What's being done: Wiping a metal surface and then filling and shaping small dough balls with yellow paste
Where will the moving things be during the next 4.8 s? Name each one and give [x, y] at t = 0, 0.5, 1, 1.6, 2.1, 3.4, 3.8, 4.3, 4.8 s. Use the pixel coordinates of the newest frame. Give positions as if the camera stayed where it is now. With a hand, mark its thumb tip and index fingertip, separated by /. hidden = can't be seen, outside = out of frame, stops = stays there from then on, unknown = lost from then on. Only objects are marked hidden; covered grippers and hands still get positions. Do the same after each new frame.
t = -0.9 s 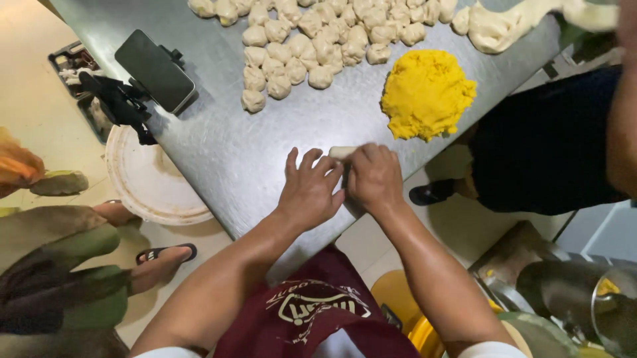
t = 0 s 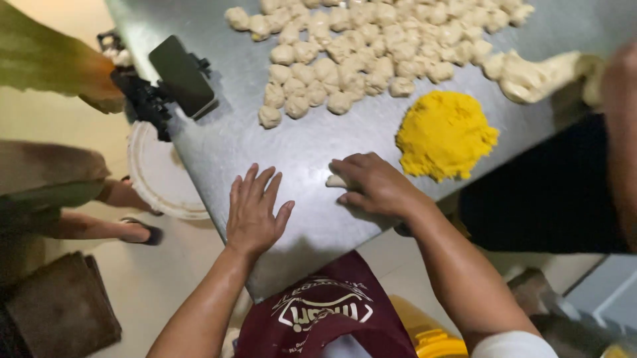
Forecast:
rolled dough piece: [338, 181] outside hidden hidden hidden hidden hidden hidden hidden
small dough piece: [270, 116] [270, 116] [270, 116] [306, 196] [332, 202] [408, 199] [398, 185] [378, 199] [363, 199]
small portion of yellow paste: hidden hidden hidden hidden hidden [405, 199] [394, 180] hidden hidden
left hand: [294, 202]/[281, 176] outside [250, 322]/[264, 309] [234, 287]/[236, 272] [330, 207]/[321, 198] [406, 199]/[402, 177] [394, 209]/[386, 162] [373, 201]/[376, 193] [397, 239]/[388, 209]
right hand: [344, 194]/[339, 166] outside [377, 252]/[376, 238] [297, 184]/[291, 167] [422, 176]/[424, 169] [426, 193]/[418, 175] [405, 193]/[406, 167] [384, 200]/[387, 170] [347, 167]/[343, 144]

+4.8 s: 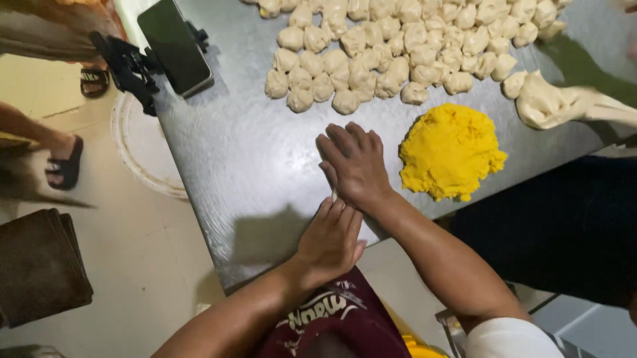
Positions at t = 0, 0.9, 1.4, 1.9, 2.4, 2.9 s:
small dough piece: [336, 194] [340, 236] [355, 214] [349, 218] [345, 218] [334, 241]
left hand: [366, 241]/[362, 208] [327, 259]/[335, 225] [338, 249]/[340, 223] [355, 184]/[361, 164] [340, 217]/[350, 197] [325, 246]/[339, 224]
right hand: [325, 157]/[325, 131] [335, 240]/[341, 223] [346, 237]/[348, 225] [361, 196]/[365, 177] [356, 210]/[353, 197] [344, 239]/[338, 229]

